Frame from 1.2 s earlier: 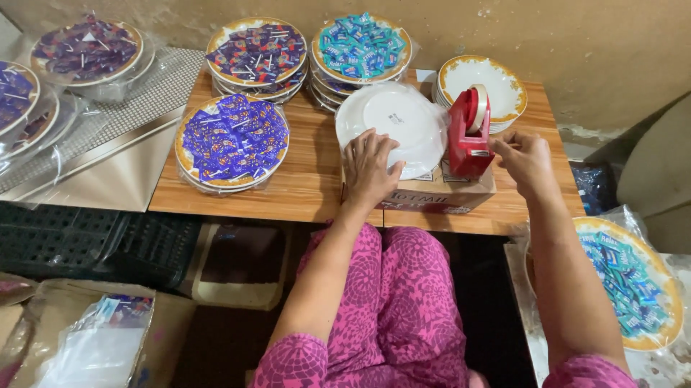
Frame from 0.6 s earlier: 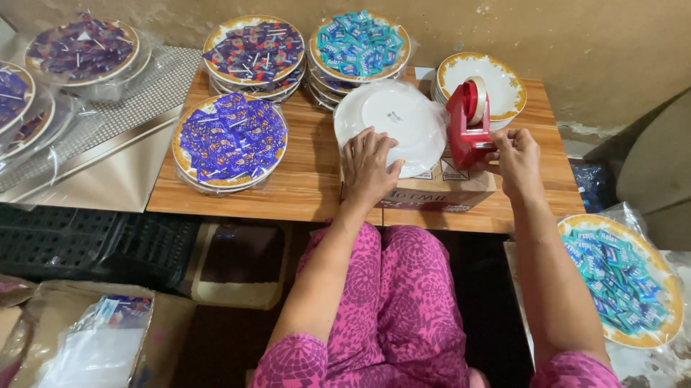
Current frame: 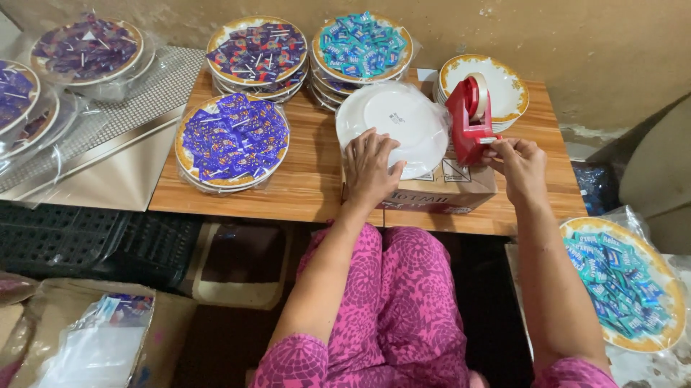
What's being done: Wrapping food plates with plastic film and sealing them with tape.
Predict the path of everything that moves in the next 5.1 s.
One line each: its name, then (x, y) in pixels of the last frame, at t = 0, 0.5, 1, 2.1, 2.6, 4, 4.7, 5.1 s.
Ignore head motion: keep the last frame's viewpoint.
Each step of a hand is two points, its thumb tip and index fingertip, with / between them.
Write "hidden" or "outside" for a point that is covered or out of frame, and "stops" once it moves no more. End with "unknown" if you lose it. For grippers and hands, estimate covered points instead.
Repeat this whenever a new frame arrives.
plastic-wrapped plate of teal candies: (392, 129) (392, 129) (392, 129) (392, 129) (392, 129) (392, 129) (390, 139) (387, 166)
left hand: (402, 164)/(396, 148) (400, 163)/(396, 148) (400, 164)/(396, 148) (402, 165)/(397, 147) (403, 165)/(397, 148) (404, 168)/(398, 152) (384, 190)/(402, 160) (382, 190)/(404, 185)
right hand: (493, 143)/(493, 146) (491, 147)/(490, 150) (490, 144)/(488, 150) (414, 166)/(417, 162) (412, 166)/(424, 153) (424, 161)/(425, 140) (436, 156)/(430, 136) (454, 153)/(442, 130)

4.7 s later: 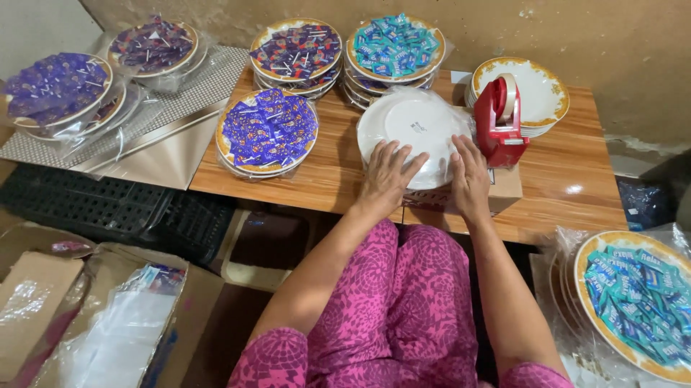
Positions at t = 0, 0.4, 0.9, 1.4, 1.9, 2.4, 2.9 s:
plastic-wrapped plate of teal candies: (413, 138) (407, 164) (418, 138) (355, 153) (278, 129) (271, 125) (268, 122)
left hand: (404, 188)/(423, 159) (400, 186)/(422, 182) (369, 159)/(370, 131) (302, 153)/(294, 144) (237, 137)/(218, 132) (228, 139)/(212, 134) (221, 131)/(204, 130)
right hand: (457, 156)/(453, 137) (475, 153)/(465, 131) (489, 133)/(459, 125) (381, 130)/(387, 137) (309, 102)/(321, 104) (299, 112)/(303, 107) (300, 101)/(308, 104)

